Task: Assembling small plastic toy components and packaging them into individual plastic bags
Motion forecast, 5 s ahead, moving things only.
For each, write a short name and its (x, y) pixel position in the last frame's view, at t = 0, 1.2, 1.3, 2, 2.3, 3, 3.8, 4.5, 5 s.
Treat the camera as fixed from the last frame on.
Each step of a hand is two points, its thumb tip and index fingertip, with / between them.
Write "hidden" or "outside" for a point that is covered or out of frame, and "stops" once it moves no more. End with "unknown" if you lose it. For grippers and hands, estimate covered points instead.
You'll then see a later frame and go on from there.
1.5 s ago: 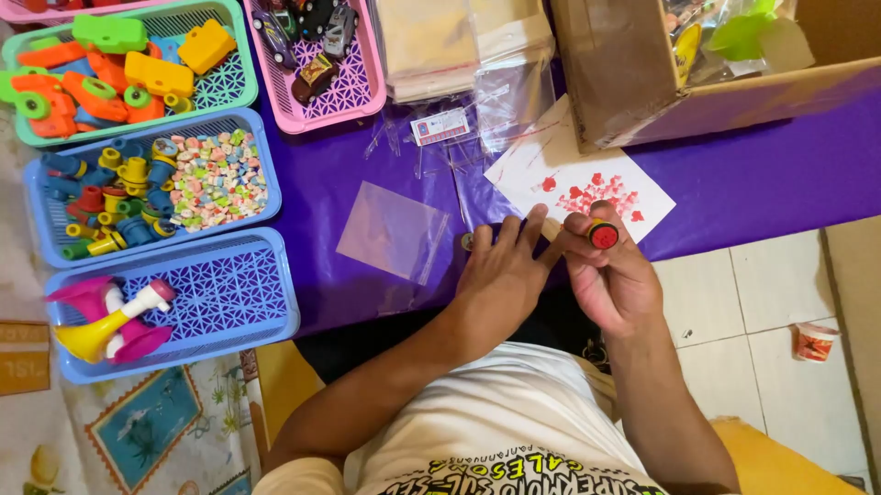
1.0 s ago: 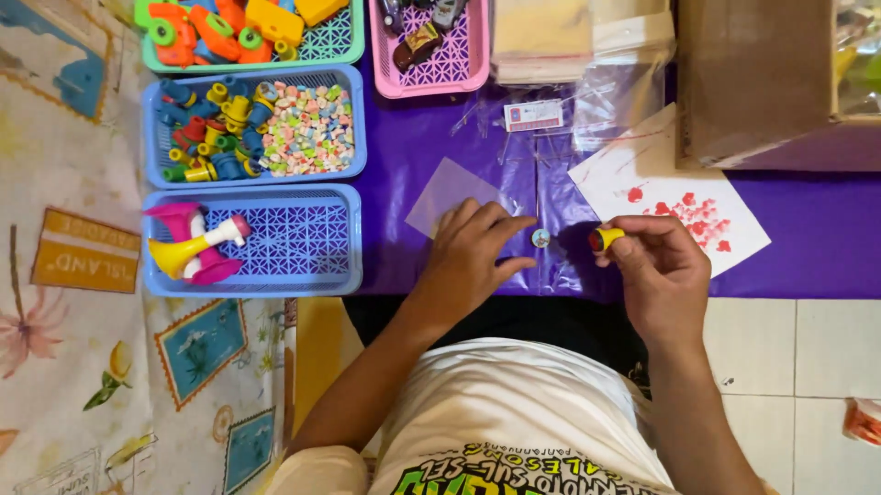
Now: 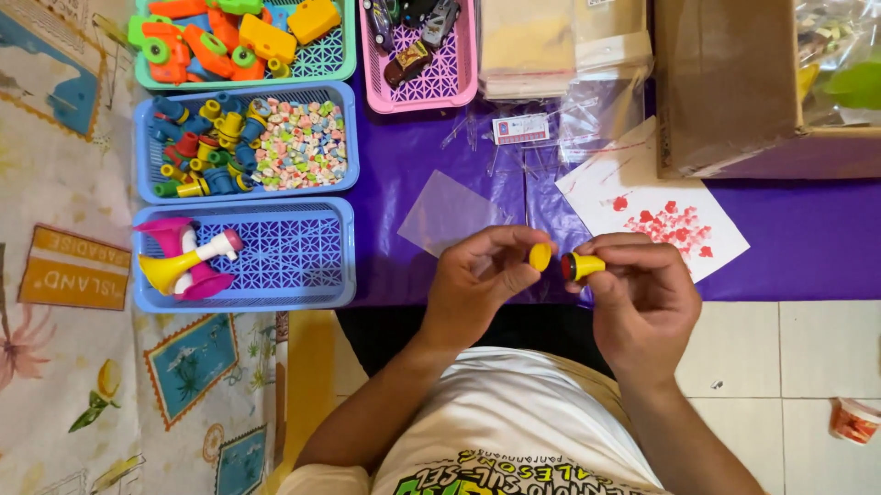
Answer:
yellow toy stamp body: (582, 267) (562, 284) (565, 281) (572, 270) (560, 270) (551, 269) (550, 269) (549, 269) (541, 277)
yellow stamp cap with light blue sticker: (540, 256) (546, 286) (547, 282) (555, 271) (543, 268) (537, 268) (534, 268) (535, 268) (527, 277)
left hand: (543, 271)/(544, 232) (553, 298)/(543, 270) (557, 296)/(547, 264) (558, 293)/(551, 250) (549, 289)/(545, 251) (544, 288)/(536, 250) (540, 289)/(535, 251) (542, 291)/(538, 250) (525, 273)/(521, 264)
right hand: (596, 275)/(607, 254) (565, 289)/(578, 276) (568, 289)/(583, 279) (575, 275)/(582, 256) (563, 278)/(574, 258) (552, 279)/(557, 257) (556, 278)/(558, 256) (550, 275)/(559, 256) (546, 286)/(555, 267)

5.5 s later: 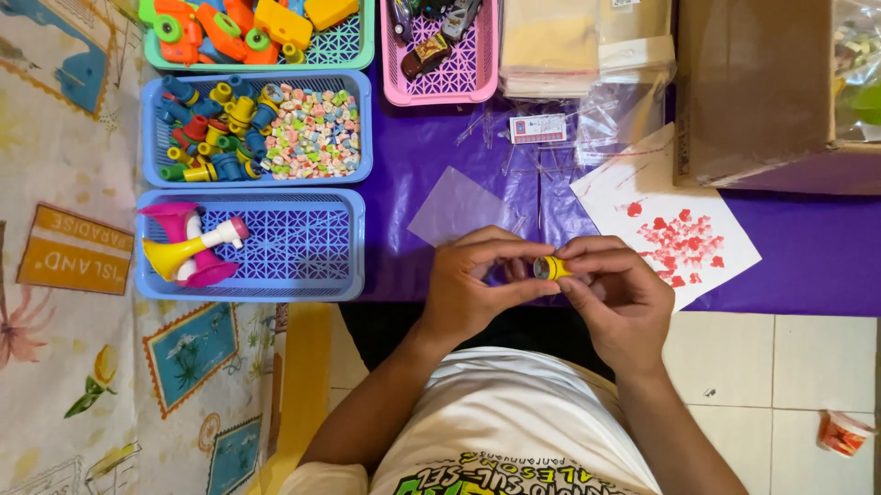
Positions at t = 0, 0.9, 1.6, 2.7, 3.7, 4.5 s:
yellow toy stamp body: (556, 268) (554, 276) (552, 258) (545, 270) (549, 277) (530, 191)
left hand: (557, 287)/(546, 247) (546, 283)/(550, 263) (541, 280)/(549, 256) (538, 273)/(544, 242) (550, 293)/(549, 258) (381, 219)/(368, 201)
right hand: (560, 276)/(570, 262) (541, 291)/(554, 271) (559, 272)/(555, 246) (544, 281)/(552, 254) (558, 271)/(540, 255) (524, 201)/(527, 190)

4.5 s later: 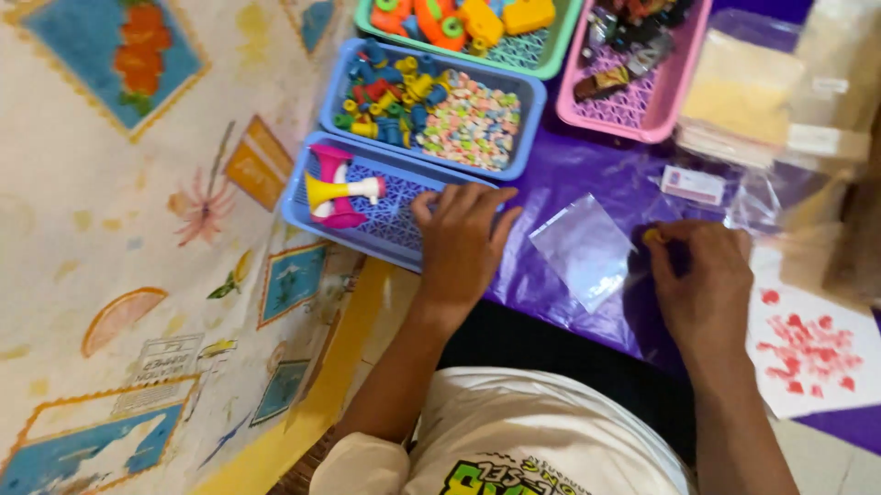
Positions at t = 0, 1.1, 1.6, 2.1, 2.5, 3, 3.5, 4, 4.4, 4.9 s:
blue toy stamp body: hidden (502, 149) (654, 327) (654, 323) (669, 331) (651, 323) (643, 343) (641, 309) (664, 344) (694, 352)
yellow stamp cap with dark sticker: hidden hidden (657, 321) (664, 326) (668, 331) (686, 332) (666, 321) hidden hidden hidden
left hand: (517, 212)/(512, 192) (494, 223)/(489, 199) (664, 364)/(687, 305) (661, 334)/(681, 318) (662, 337)/(676, 325) (646, 334)/(657, 308) (650, 363)/(659, 332) (649, 333)/(658, 294) (678, 366)/(682, 327) (705, 360)/(715, 333)
right hand: (654, 244)/(664, 234) (503, 156)/(498, 133) (662, 332)/(668, 320) (663, 336)/(684, 316) (663, 344)/(678, 321) (693, 341)/(690, 315) (661, 328)/(671, 307) (641, 321)/(646, 302) (659, 350)/(655, 322) (700, 367)/(702, 342)

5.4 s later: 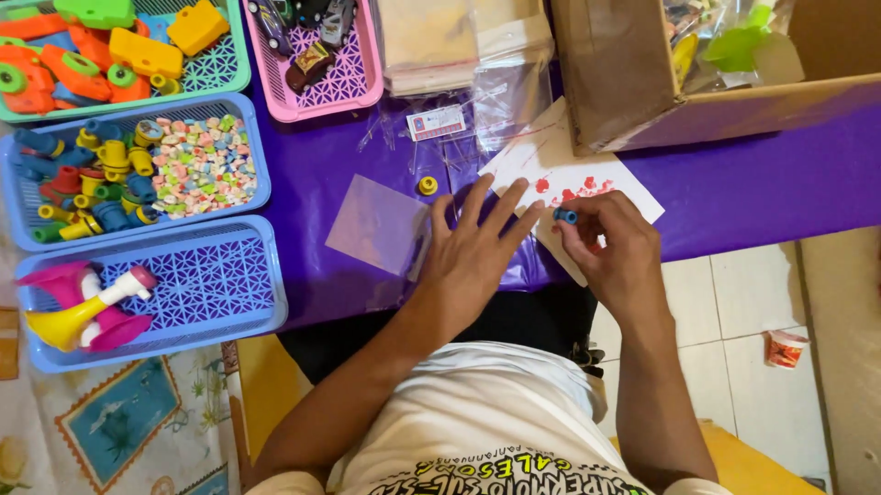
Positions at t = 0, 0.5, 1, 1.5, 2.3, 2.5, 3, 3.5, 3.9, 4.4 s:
blue toy stamp body: (566, 216) (557, 218) (615, 220) (591, 242) (572, 237) (628, 229) (675, 210) (653, 213) (642, 212) (673, 208)
left hand: (502, 240)/(538, 207) (499, 243)/(532, 218) (499, 252)/(528, 225) (499, 246)/(531, 220) (502, 248)/(532, 221) (502, 252)/(531, 224) (505, 257)/(533, 217) (511, 245)/(549, 216) stops
right hand: (559, 222)/(566, 204) (551, 227)/(553, 210) (622, 223)/(614, 213) (584, 246)/(589, 233) (568, 247)/(570, 233) (643, 226)/(625, 222) (677, 214)/(684, 206) (648, 217)/(655, 208) (636, 219)/(641, 208) (685, 212)/(675, 201)

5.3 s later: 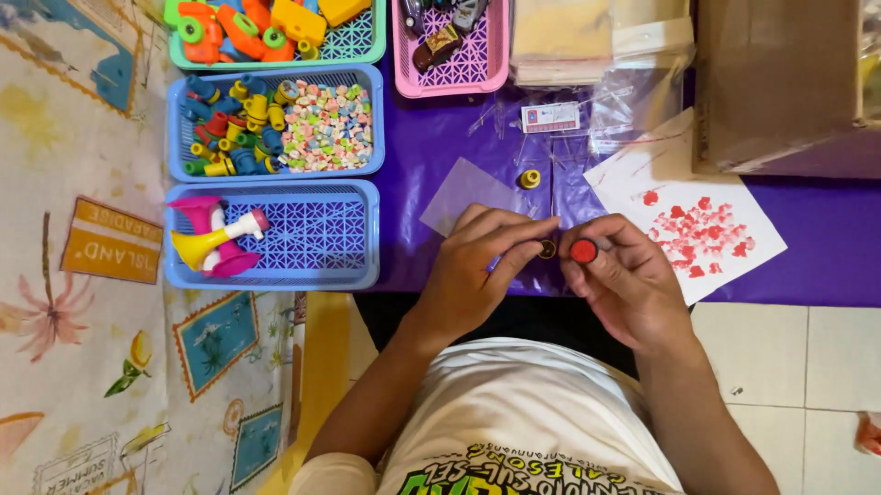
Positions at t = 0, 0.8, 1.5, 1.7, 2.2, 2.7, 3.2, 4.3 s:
blue toy stamp body: (584, 252) (579, 253) (569, 272) (568, 276) (570, 264) (563, 272) hidden (551, 257)
yellow stamp cap with dark sticker: (546, 249) (526, 238) (551, 270) (551, 273) (555, 265) (553, 277) (560, 276) (569, 259)
left hand: (540, 243)/(557, 218) (519, 242)/(533, 222) (552, 284)/(547, 257) (553, 290)/(547, 262) (559, 287)/(551, 250) (563, 285)/(567, 255) (552, 275)/(557, 264) (541, 282)/(540, 240)
right hand: (592, 254)/(586, 235) (596, 257)/(584, 240) (574, 280)/(580, 259) (571, 283)/(578, 264) (577, 276)/(573, 254) (565, 276)/(570, 255) (545, 287)/(566, 269) (559, 270)/(572, 240)

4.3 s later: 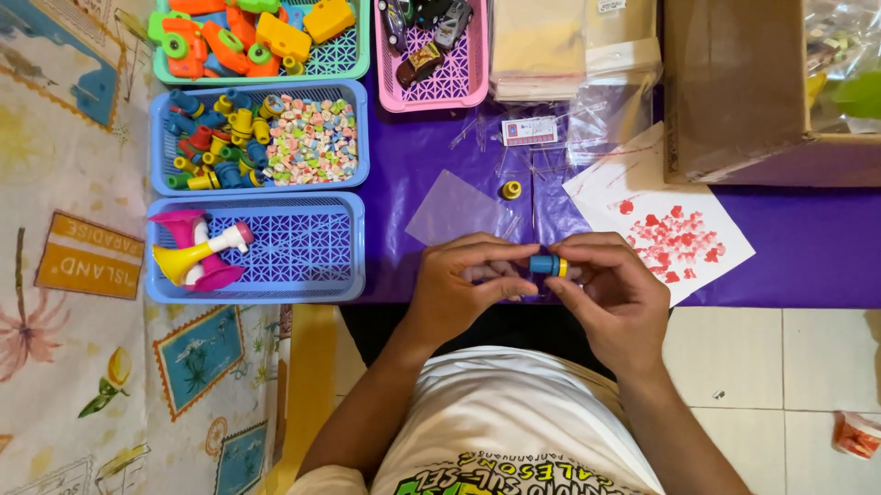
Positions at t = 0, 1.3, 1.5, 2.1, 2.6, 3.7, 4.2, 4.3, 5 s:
blue toy stamp body: (544, 264) (530, 273) (540, 278) (543, 279) (554, 271) (560, 277) stops
yellow stamp cap with dark sticker: (562, 267) (548, 281) (554, 276) (552, 274) hidden (542, 273) stops
left hand: (535, 288)/(532, 248) (533, 282)/(533, 257) (536, 288)/(536, 266) (533, 281)/(540, 269) (545, 288)/(546, 261) (533, 270)/(552, 259) (546, 297)/(546, 258) (534, 276)/(547, 257) (543, 293)/(543, 255)
right hand: (552, 277)/(564, 248) (539, 286)/(550, 263) (546, 284)/(551, 257) (557, 277)/(548, 261) (561, 276)/(558, 255) (552, 283)/(553, 258) stops

